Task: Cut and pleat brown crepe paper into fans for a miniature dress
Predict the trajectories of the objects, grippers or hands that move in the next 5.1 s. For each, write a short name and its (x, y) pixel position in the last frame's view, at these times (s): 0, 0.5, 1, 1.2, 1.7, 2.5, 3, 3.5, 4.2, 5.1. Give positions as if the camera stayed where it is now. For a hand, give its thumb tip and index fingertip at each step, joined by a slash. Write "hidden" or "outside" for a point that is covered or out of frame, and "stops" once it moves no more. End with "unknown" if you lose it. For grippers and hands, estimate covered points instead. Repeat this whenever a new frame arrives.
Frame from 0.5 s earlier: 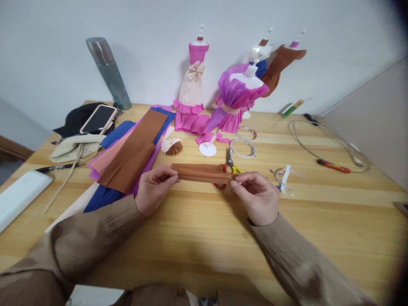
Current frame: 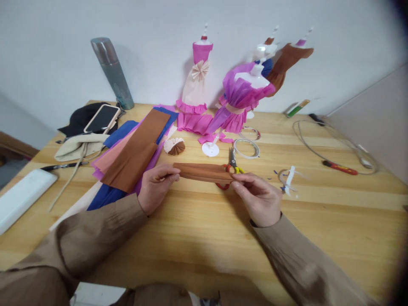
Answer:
pleated brown crepe paper piece: (205, 173) (205, 172) (203, 171) (204, 169) (205, 166) (205, 172) (205, 173) (206, 172) (205, 174) (205, 165)
left hand: (180, 175)/(180, 174) (179, 173)/(183, 171) (178, 174)/(179, 175) (179, 176)/(179, 175) (180, 175)/(179, 177) (182, 177)/(177, 177) (188, 179)/(176, 180) (184, 177)/(178, 177) (185, 176)/(177, 178) (182, 173)/(179, 173)
right hand: (233, 183)/(233, 177) (234, 181)/(231, 175) (232, 180)/(231, 180) (231, 182)/(232, 182) (231, 183)/(233, 185) (230, 184)/(231, 188) (231, 185)/(233, 188) (232, 186)/(233, 189) (232, 186)/(233, 190) (232, 181)/(233, 181)

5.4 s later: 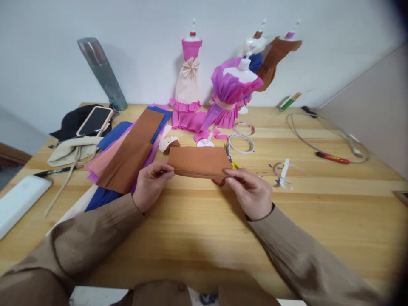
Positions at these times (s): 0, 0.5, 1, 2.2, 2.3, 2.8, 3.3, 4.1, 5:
pleated brown crepe paper piece: (199, 162) (199, 171) (200, 171) (200, 172) (200, 171) (200, 172) (200, 173) (200, 167) (199, 167)
right hand: (227, 178)/(224, 172) (227, 178)/(225, 177) (228, 178)/(227, 177) (227, 179)/(228, 180) (227, 179)/(228, 179) (228, 178)/(227, 175) (227, 176)/(224, 175) (229, 177)/(228, 177) (227, 176)/(224, 170)

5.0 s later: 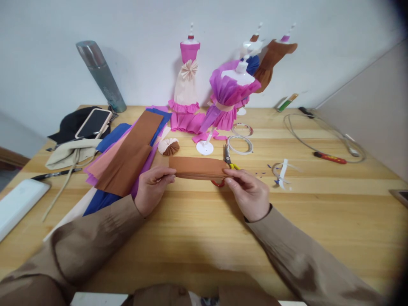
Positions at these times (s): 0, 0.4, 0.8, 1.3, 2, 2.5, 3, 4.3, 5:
right hand: (227, 178)/(223, 171) (228, 177)/(225, 176) (227, 180)/(226, 179) (227, 179)/(224, 174) (227, 178)/(225, 177) (226, 179)/(226, 178) (225, 179)/(223, 174) (226, 179)/(223, 177) (225, 179)/(219, 174)

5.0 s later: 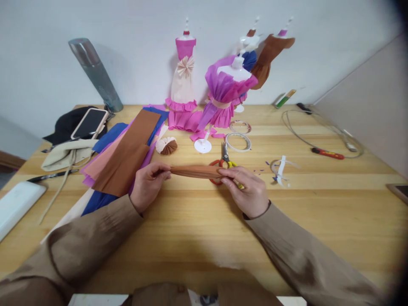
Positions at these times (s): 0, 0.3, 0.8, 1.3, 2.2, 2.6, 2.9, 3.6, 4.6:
pleated brown crepe paper piece: (196, 172) (197, 171) (199, 174) (198, 175) (197, 174) (198, 176) (204, 195) (202, 189) (198, 177)
left hand: (169, 172)/(170, 171) (170, 173)/(171, 173) (174, 175)/(171, 174) (172, 174)/(171, 173) (171, 173)/(176, 175) (172, 176)/(174, 180) (177, 200)/(174, 202) (171, 192)/(170, 192) (171, 175)/(172, 176)
right hand: (223, 177)/(217, 172) (226, 174)/(219, 174) (224, 176)/(227, 177) (224, 177)/(227, 180) (226, 176)/(223, 176) (226, 175)/(225, 178) (236, 193)/(232, 190) (233, 189)/(230, 187) (227, 179)/(225, 179)

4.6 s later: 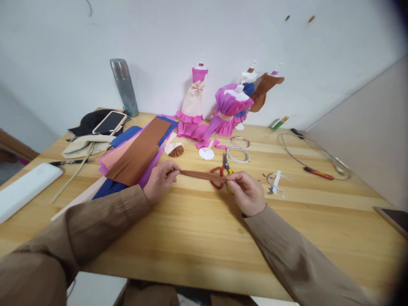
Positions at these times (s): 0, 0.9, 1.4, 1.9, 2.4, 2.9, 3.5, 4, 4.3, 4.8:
pleated brown crepe paper piece: (202, 176) (200, 162) (186, 174) (189, 176) (190, 179) (192, 186) (191, 186) (194, 181) (193, 182) (187, 213)
left hand: (178, 172)/(179, 173) (175, 162)/(171, 161) (201, 191)/(200, 193) (192, 183)/(191, 183) (193, 183)/(189, 179) (200, 192)/(196, 190) (197, 189)/(194, 191) (194, 185)/(193, 179) (192, 183)/(191, 181) (200, 191)/(207, 219)
right hand: (228, 180)/(225, 180) (230, 173)/(234, 172) (216, 186)/(217, 184) (214, 190)/(215, 187) (211, 194)/(210, 180) (201, 198)/(200, 191) (202, 195)/(201, 190) (208, 190)/(209, 196) (208, 191)/(209, 195) (214, 202)/(208, 200)

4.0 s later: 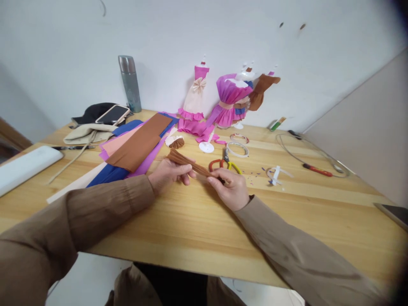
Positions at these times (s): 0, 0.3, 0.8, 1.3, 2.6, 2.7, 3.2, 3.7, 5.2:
pleated brown crepe paper piece: (194, 166) (193, 167) (187, 196) (191, 168) (190, 168) (191, 168) (188, 164) (184, 161) (185, 162)
red and yellow scissors: (226, 160) (226, 160) (226, 160) (226, 160) (226, 160) (226, 160) (228, 164) (236, 163) (233, 187)
left hand: (194, 167)/(193, 165) (192, 165)/(191, 166) (201, 167)/(207, 200) (195, 170)/(201, 181) (196, 166)/(192, 173) (195, 166)/(190, 171) (191, 162)/(186, 165) (186, 155)/(182, 160) (184, 157)/(183, 161)
right hand: (208, 175)/(209, 182) (208, 176)/(209, 182) (214, 184)/(208, 183) (214, 174)/(212, 176) (207, 181)/(205, 174) (222, 169)/(218, 163) (221, 171)/(228, 164) (242, 169)/(234, 155) (234, 203)/(215, 184)

